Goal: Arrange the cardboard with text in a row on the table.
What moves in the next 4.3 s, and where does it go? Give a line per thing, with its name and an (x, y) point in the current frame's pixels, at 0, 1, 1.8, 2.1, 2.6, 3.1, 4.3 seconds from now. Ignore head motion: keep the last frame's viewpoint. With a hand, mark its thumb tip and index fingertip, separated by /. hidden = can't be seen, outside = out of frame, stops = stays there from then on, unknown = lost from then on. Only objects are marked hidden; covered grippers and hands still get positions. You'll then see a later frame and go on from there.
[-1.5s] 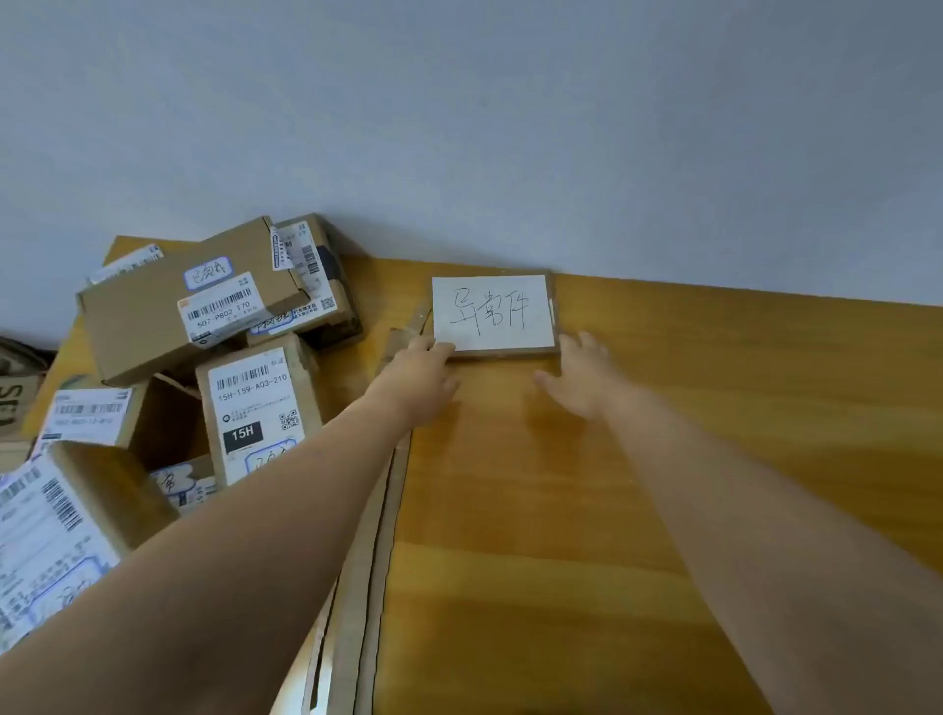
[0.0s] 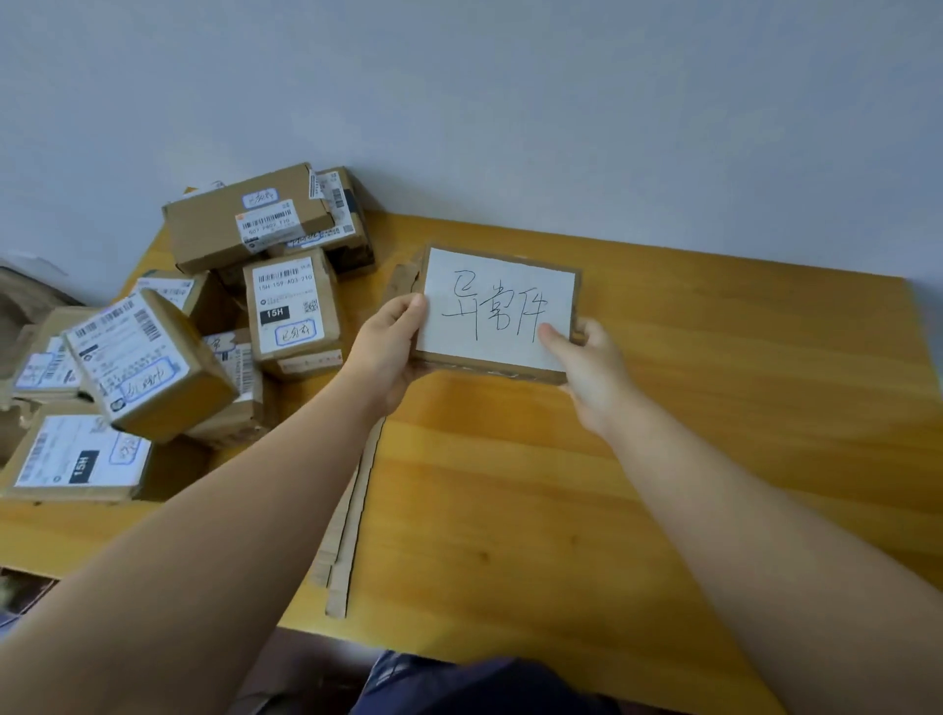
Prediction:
cardboard sign reading 异常件: (497, 313) (496, 314) (495, 249) stops
cardboard sign reading 待处理: hidden (404, 314) (446, 304) (450, 301) (457, 299) (501, 290) (632, 266)
left hand: (419, 298)/(438, 300) (391, 305)/(386, 302) (419, 274)/(409, 265) (420, 270)/(415, 264) (422, 275)/(418, 269) (455, 275)/(454, 269) (511, 313)/(501, 310)
right hand: (539, 324)/(552, 319) (539, 309)/(553, 318) (526, 264)/(527, 269) (520, 267)/(530, 274) (528, 266)/(543, 262) (542, 287)/(567, 285) (675, 279)/(682, 263)

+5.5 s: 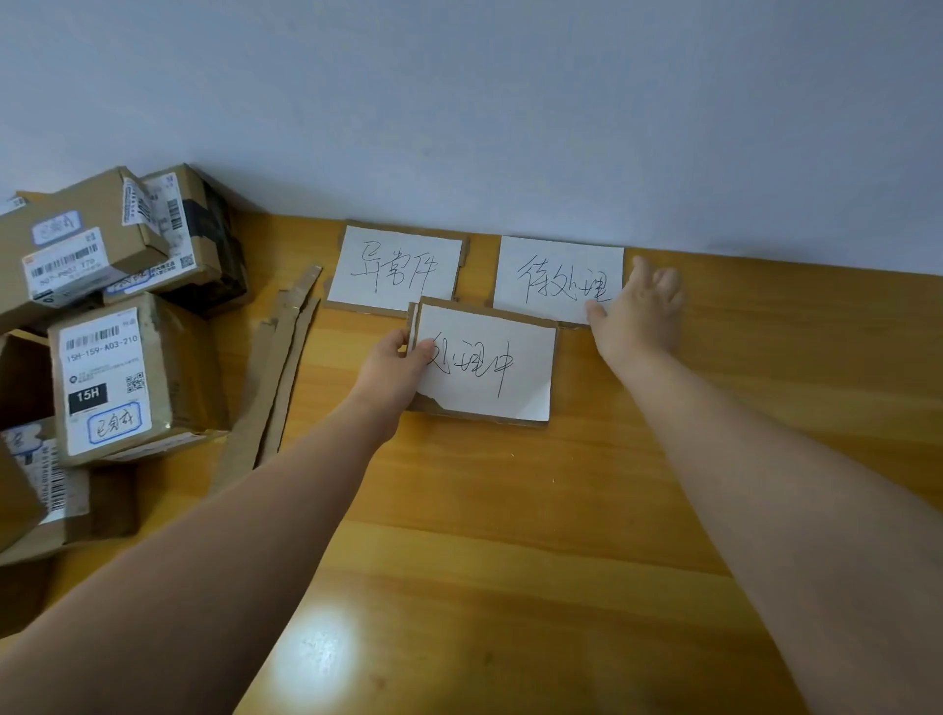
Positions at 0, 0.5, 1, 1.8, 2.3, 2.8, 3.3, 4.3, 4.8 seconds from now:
cardboard sign reading 处理中: (483, 361) (512, 377) (683, 439) (746, 385) (798, 330) (737, 311) (735, 300) (793, 311) (793, 311)
cardboard sign reading 已完成: hidden hidden hidden (601, 378) (619, 409) (639, 393) (648, 374) (850, 355) (936, 369)
left hand: (429, 337)/(432, 332) (447, 362)/(453, 354) (601, 422)/(590, 410) (637, 395)/(626, 376) (583, 396)/(588, 390) (608, 371)/(616, 366) (617, 353)/(622, 348) (835, 384)/(817, 372) (865, 370)/(857, 369)
right hand: (593, 301)/(640, 263) (625, 348)/(656, 322) (762, 435)/(795, 419) (809, 391)/(811, 399) (838, 345)/(845, 341) (765, 329)/(783, 338) (769, 322)/(800, 325) (917, 471)/(937, 432) outside

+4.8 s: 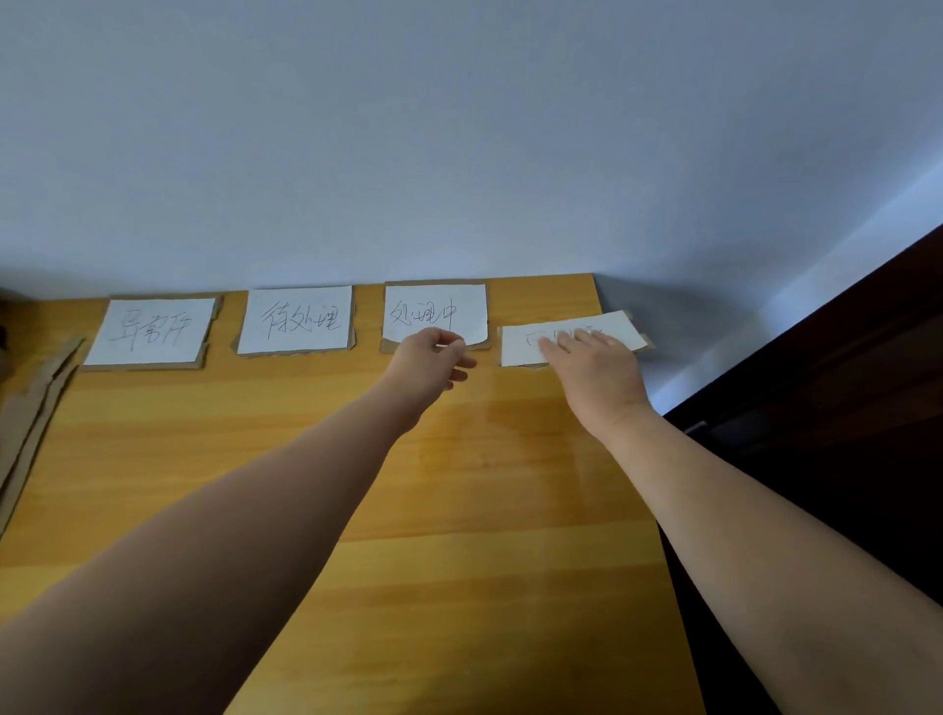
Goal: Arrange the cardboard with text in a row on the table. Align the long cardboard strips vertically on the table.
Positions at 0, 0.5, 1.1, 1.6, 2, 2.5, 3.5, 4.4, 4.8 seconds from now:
cardboard sign reading 已完成: (572, 338) (572, 330) (567, 312) (562, 308) (559, 303) stops
straight long cardboard strip: (37, 439) (37, 439) (37, 439) (37, 439) (37, 439) (37, 439) (37, 439) (80, 577) (53, 570)
long cardboard strip with bent tip: (22, 420) (22, 420) (22, 420) (22, 420) (22, 420) (22, 420) (22, 420) (18, 552) outside
left hand: (456, 338)/(464, 340) (457, 352)/(455, 345) (463, 363)/(456, 331) (467, 351)/(451, 326) (447, 328)/(434, 305) (328, 361)/(307, 324) outside outside outside
right hand: (568, 357)/(547, 324) (571, 345)/(559, 318) (547, 338)/(551, 304) (520, 349)/(531, 310) (536, 337)/(532, 298) (505, 348)/(506, 317) (68, 468)/(104, 445) (47, 550)/(84, 514) outside/(33, 524)

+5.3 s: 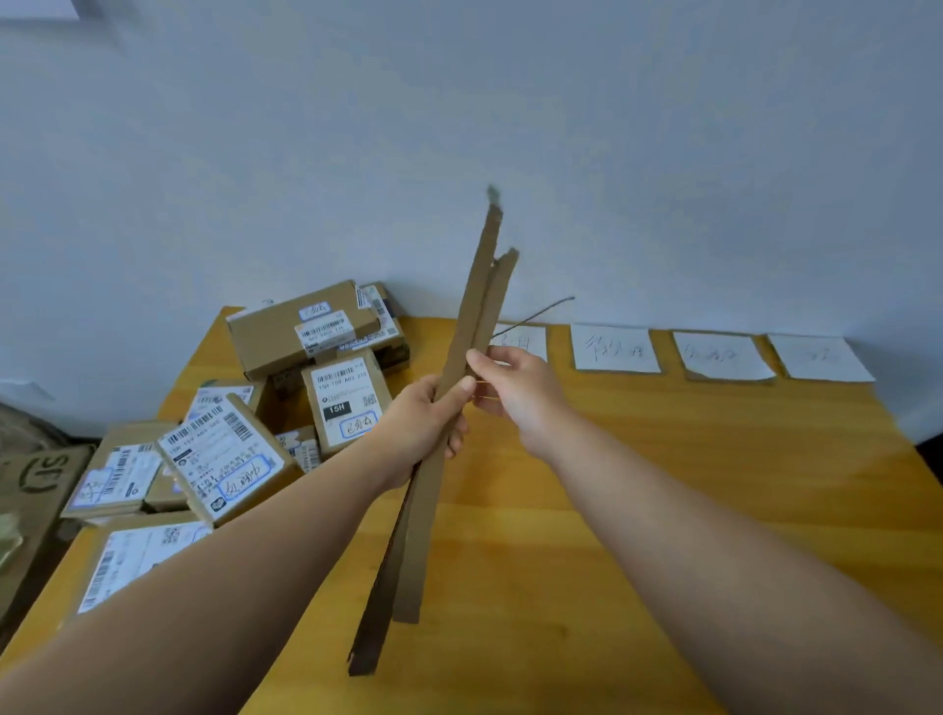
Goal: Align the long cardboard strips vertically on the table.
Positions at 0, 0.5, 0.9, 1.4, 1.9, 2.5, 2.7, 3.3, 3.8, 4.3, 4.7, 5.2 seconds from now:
narrow long cardboard strip: hidden hidden hidden hidden (471, 449) (448, 450) (443, 470) (441, 494) (436, 488) (429, 480) (434, 487) (438, 493)
straight long cardboard strip: (442, 435) (437, 429) (440, 419) (482, 378) (491, 409) (471, 447) (468, 450) (470, 516) (452, 468) (369, 438) (365, 464) (374, 455)
long cardboard strip with bent tip: (442, 413) (442, 385) (450, 404) (450, 407) (444, 412) (424, 437) (424, 444) (375, 468) (394, 460) (353, 444) (359, 454) (360, 453)
long cardboard strip with jagged tip: (442, 420) (439, 418) (447, 415) (471, 404) (474, 398) (452, 421) (432, 450) (380, 450) (390, 453) (347, 444) (357, 450) (355, 452)
left hand: (475, 377)/(472, 395) (468, 370)/(463, 384) (460, 386)/(460, 390) (475, 358)/(487, 375) (482, 380)/(482, 382) (458, 406)/(457, 399) (446, 415)/(449, 414) (384, 438)/(390, 435) (398, 431)/(404, 429) (367, 407)/(372, 411) (374, 416)/(378, 416) (376, 415)/(379, 418)
right hand: (470, 353)/(470, 358) (478, 362)/(473, 358) (467, 349)/(465, 365) (493, 363)/(489, 360) (480, 368)/(481, 368) (463, 401)/(456, 402) (452, 411)/(449, 410) (440, 462)/(440, 464) (436, 411)/(427, 422) (432, 510)/(448, 452) (410, 509)/(437, 443) (421, 524)/(434, 444)

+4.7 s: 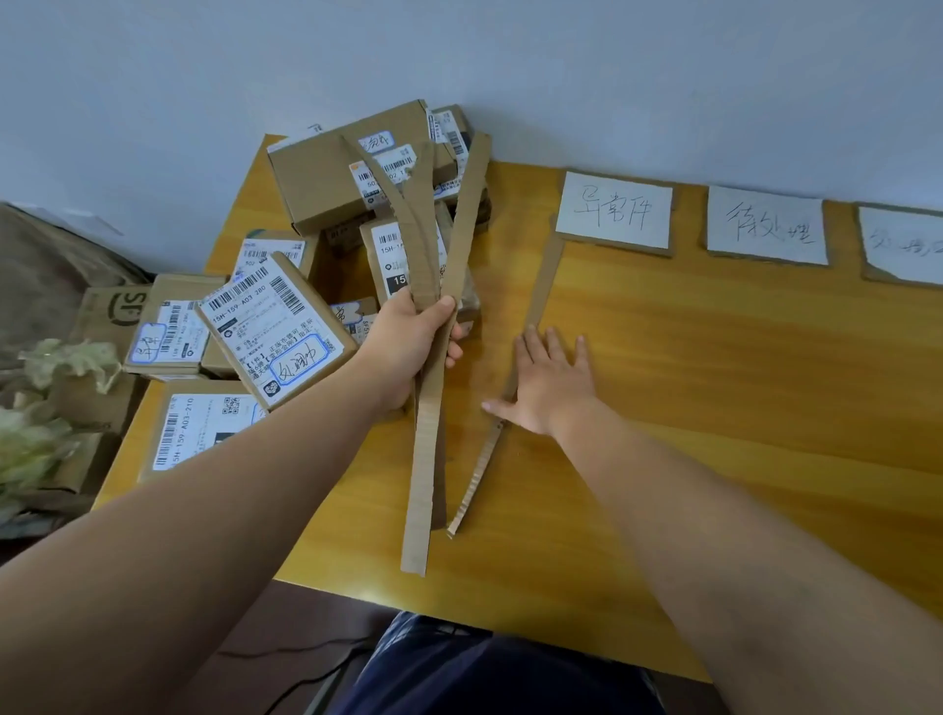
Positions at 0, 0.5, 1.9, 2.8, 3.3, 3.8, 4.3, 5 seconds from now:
narrow long cardboard strip: (513, 380) (517, 388) (539, 368) stops
straight long cardboard strip: (438, 351) (449, 341) (710, 392) (690, 412) (697, 430) stops
long cardboard strip with bent tip: (427, 332) (429, 330) (574, 354) (613, 328) (634, 322) (900, 358) outside outside
long cardboard strip with jagged tip: (430, 336) (426, 337) (573, 353) (611, 328) (630, 313) (845, 355) (906, 409) (788, 356)
left hand: (451, 295)/(456, 296) (454, 294)/(457, 297) (607, 271)/(624, 289) (628, 296)/(627, 297) (654, 283)/(650, 284) outside/(886, 313) outside/(935, 383) (816, 306)/(807, 301)
right hand: (484, 402)/(519, 328) (495, 418)/(515, 329) (716, 339)/(707, 353) (683, 362)/(698, 366) (715, 342)/(722, 355) outside/(903, 311) outside outside

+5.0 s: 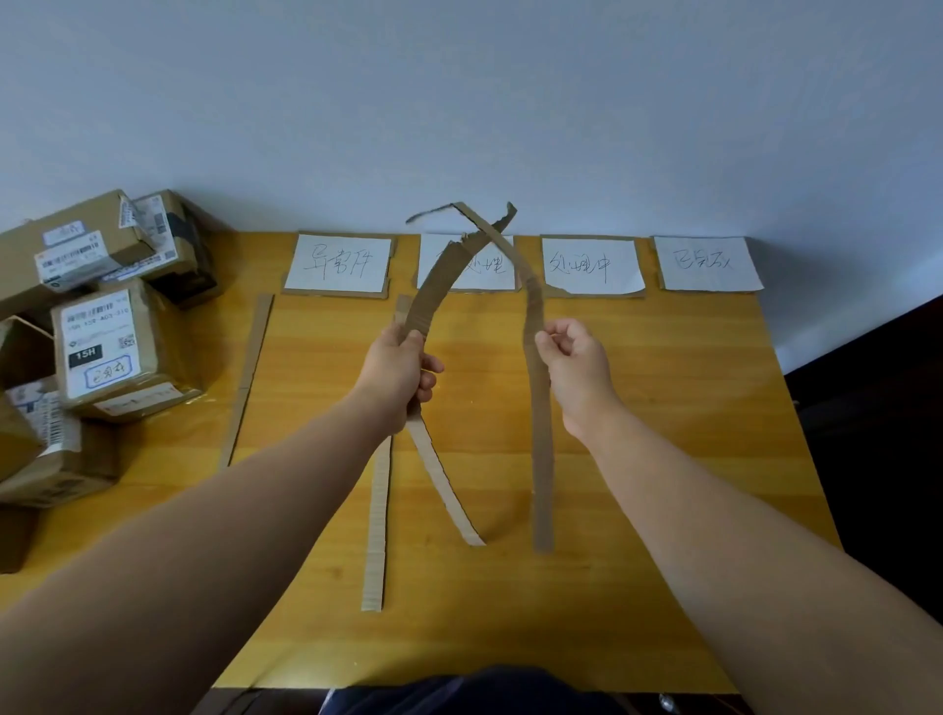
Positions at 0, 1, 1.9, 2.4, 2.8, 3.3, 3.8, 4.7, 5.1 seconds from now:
long cardboard strip with bent tip: (539, 372) (550, 418) (543, 432) stops
long cardboard strip with jagged tip: (411, 376) (422, 411) (446, 399) (550, 358) (689, 420) (685, 439) (674, 438) (666, 400) (666, 400)
left hand: (414, 332)/(425, 328) (434, 342)/(443, 346) (457, 347)/(457, 344) (562, 317)/(550, 323) (606, 345)/(599, 356) (581, 355)/(581, 361) (561, 364)/(563, 370) (473, 347)/(479, 352) (251, 337)/(257, 331)
right hand: (539, 336)/(535, 332) (561, 388)/(555, 381) (528, 366)/(540, 370) (553, 339)/(556, 341) (697, 385)/(694, 384) (694, 394)/(689, 390) (675, 399)/(688, 409) (629, 374)/(638, 386) (427, 340)/(434, 350)

